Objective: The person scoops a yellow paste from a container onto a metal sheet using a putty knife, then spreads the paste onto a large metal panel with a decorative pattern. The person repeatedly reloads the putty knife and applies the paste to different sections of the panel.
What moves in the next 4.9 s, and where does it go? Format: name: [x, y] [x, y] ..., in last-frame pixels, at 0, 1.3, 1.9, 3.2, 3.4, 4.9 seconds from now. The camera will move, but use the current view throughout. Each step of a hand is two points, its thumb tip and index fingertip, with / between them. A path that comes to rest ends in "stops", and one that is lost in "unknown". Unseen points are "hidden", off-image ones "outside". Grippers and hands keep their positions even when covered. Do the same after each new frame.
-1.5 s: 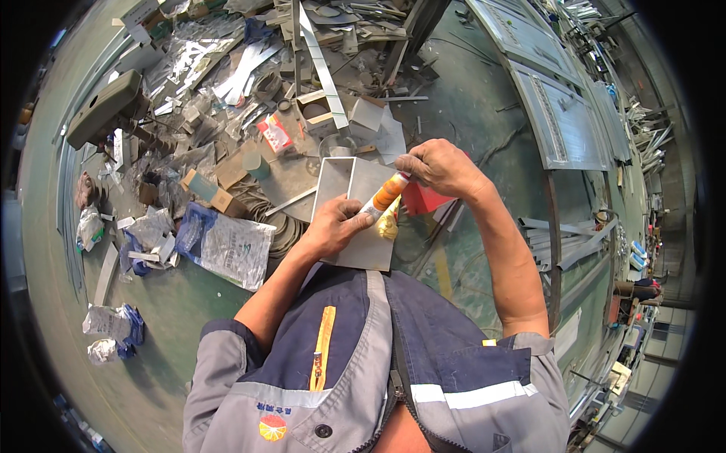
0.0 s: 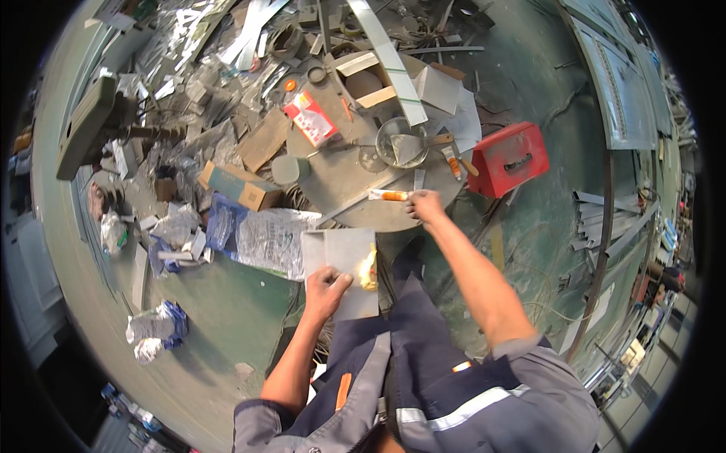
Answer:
rectangular metal tube section used as a palette: [343, 272] [523, 270] [578, 315] [606, 242] [612, 260] [615, 296]
putty knife with wooden handle: [419, 180] [568, 343] [577, 381] hidden hidden [616, 346]
orange and white hardener tube: [389, 196] [386, 177] [386, 177] hidden hidden hidden
left hand: [348, 276]/[337, 286] [522, 270]/[521, 265] [579, 313]/[581, 312] [606, 243]/[608, 242] [614, 260]/[611, 258] [615, 297]/[618, 295]
right hand: [407, 191]/[406, 197] [559, 339]/[572, 329] [575, 375]/[586, 371] unknown

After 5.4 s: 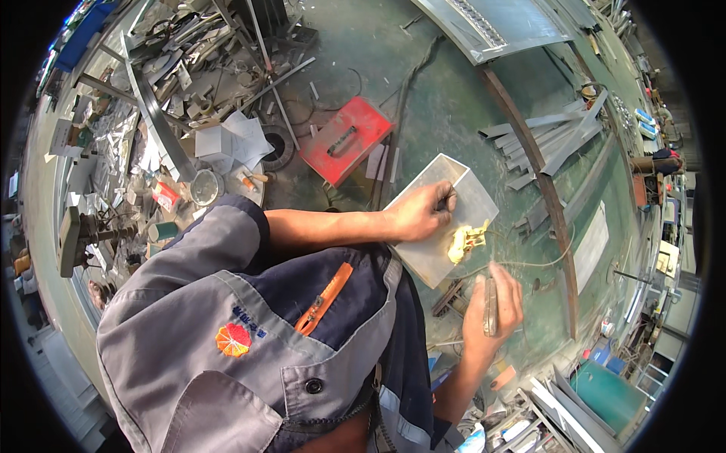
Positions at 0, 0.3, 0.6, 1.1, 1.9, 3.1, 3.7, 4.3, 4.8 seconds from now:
putty knife with wooden handle: [491, 289] [491, 285] [525, 264] [495, 261] [473, 282] [477, 267] [499, 266] [463, 271] [454, 282]
left hand: [447, 217]/[446, 208] [445, 217]/[442, 209] [438, 222]/[438, 213] [443, 219]/[443, 210] [439, 205]/[439, 200] [440, 203]/[440, 198] [439, 206]/[441, 201] stops
right hand: [478, 281]/[486, 267] [481, 275]/[492, 262] [520, 261]/[522, 255] [501, 255]/[493, 248] [467, 274]/[472, 258] [490, 261]/[482, 255] [490, 262]/[500, 250] [458, 270]/[464, 252] [450, 281]/[454, 262]

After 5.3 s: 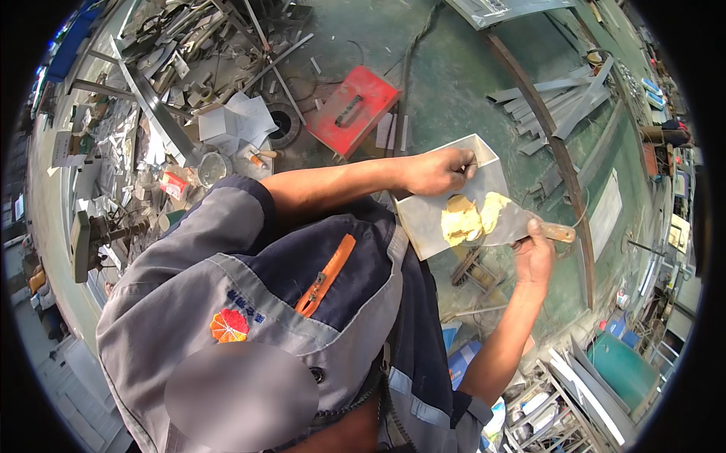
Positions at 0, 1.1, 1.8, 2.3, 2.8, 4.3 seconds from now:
rectangular metal tube section used as a palette: [451, 200] [465, 201] [469, 162] [453, 165] [452, 163] [451, 195]
putty knife with wooden handle: [525, 224] [546, 224] [531, 263] [502, 228] [497, 226] [505, 203]
left hand: [459, 182]/[464, 178] [472, 173]/[474, 168] [461, 136]/[463, 130] [453, 140]/[453, 136] [455, 145]/[456, 140] [468, 175]/[472, 169]
right hand: [532, 217]/[523, 208] [553, 224]/[542, 208] [523, 256]/[536, 245] [491, 224]/[499, 206] [487, 222]/[492, 203] [502, 199]/[497, 190]

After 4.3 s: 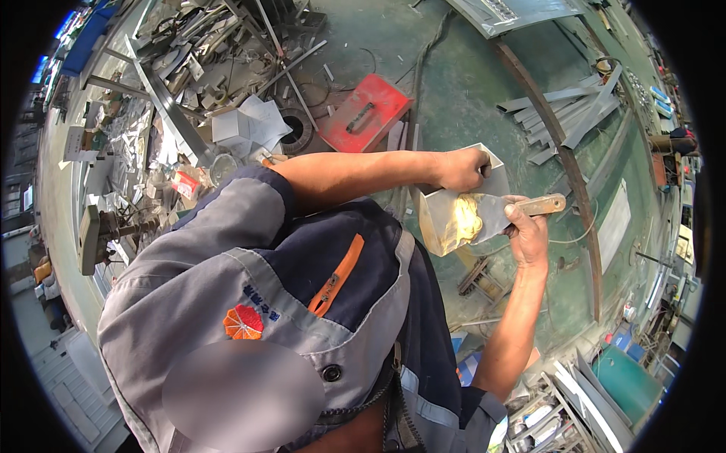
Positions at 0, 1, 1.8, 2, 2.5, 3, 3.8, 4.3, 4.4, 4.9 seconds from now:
rectangular metal tube section used as a palette: [459, 202] [474, 192] [469, 149] [469, 157] [469, 157] [466, 174] [481, 182] [487, 182] [486, 182] [478, 163]
putty knife with wooden handle: [513, 211] [518, 220] [492, 217] [503, 209] [500, 202] [559, 206] [523, 215] [540, 247] [523, 228] [528, 266]
left hand: [477, 182]/[481, 176] [478, 162]/[480, 163] [466, 124]/[467, 119] [466, 133]/[467, 129] [470, 139]/[470, 132] [470, 151]/[473, 147] [491, 156]/[495, 150] [489, 149]/[492, 150] [485, 146]/[488, 150] [475, 130]/[478, 132]
right hand: [510, 207]/[505, 198] [509, 215]/[520, 202] [492, 215]/[497, 196] [499, 206]/[503, 185] [499, 202]/[507, 184] [556, 202]/[559, 191] [524, 208]/[520, 196] [527, 228]/[540, 214] [513, 224]/[524, 211] [518, 253]/[529, 243]

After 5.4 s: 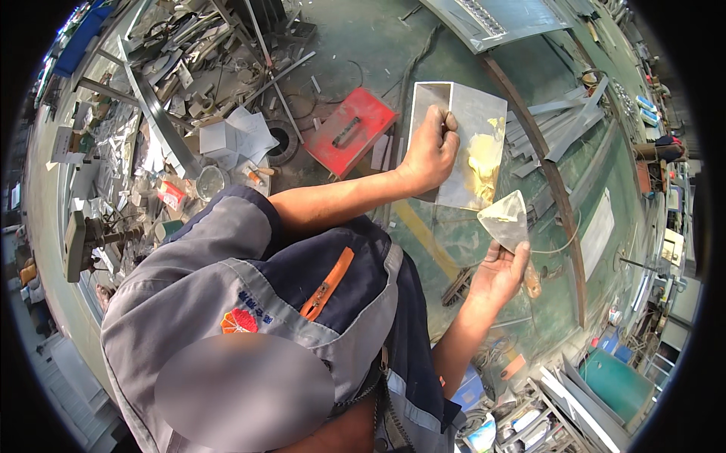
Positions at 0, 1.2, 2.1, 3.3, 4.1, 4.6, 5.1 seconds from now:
rectangular metal tube section used as a palette: [463, 147] [470, 176] [459, 182] [452, 214] [463, 198] [460, 202] [449, 223]
putty knife with wooden handle: [516, 240] [488, 233] [494, 224] [533, 241] [524, 238] [488, 242] [475, 253]
left hand: [452, 134]/[449, 128] [469, 153]/[469, 147] [456, 163]/[457, 158] [455, 191]/[457, 194] [458, 172]/[459, 168] [458, 175]/[459, 171] [456, 197]/[464, 199]
right hand: [527, 244]/[520, 230] [488, 225]/[493, 204] [493, 223]/[498, 200] [537, 242]/[536, 230] [530, 245]/[523, 226] [481, 234]/[489, 218] [469, 249]/[473, 236]

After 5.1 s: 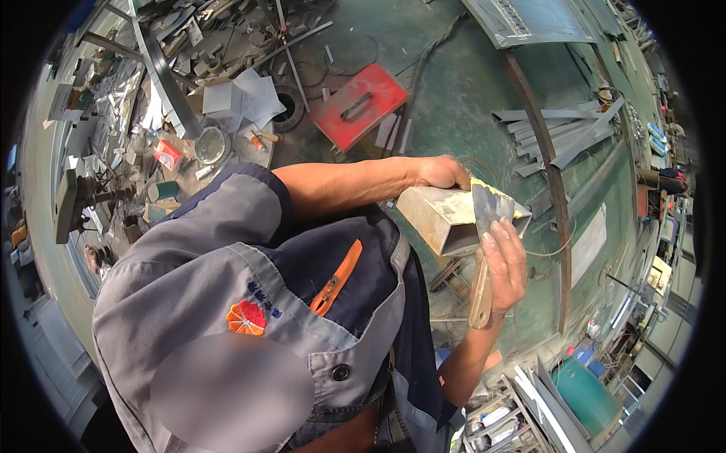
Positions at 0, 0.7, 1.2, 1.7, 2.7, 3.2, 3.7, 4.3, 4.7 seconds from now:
rectangular metal tube section used as a palette: [457, 215] [457, 208] [456, 205] [459, 208] [461, 205] [484, 161] [465, 159] [466, 163] [466, 170]
putty knife with wooden handle: [487, 251] [499, 294] [540, 246] [518, 233] [525, 244] [524, 276] [485, 236] [494, 230] [508, 233]
left hand: [468, 190]/[475, 194] [465, 176]/[468, 173] [475, 179]/[479, 177] [485, 188]/[489, 184] [471, 175]/[470, 177] [483, 129]/[484, 127] [465, 132]/[462, 123] [465, 143]/[464, 134] [466, 151]/[467, 143]
right hand: [480, 246]/[488, 235] [492, 292]/[504, 279] [545, 239]/[542, 230] [515, 224]/[514, 218] [521, 238]/[532, 232] [522, 268]/[533, 260] [489, 234]/[496, 216] [492, 224]/[504, 206] [495, 226]/[507, 215]

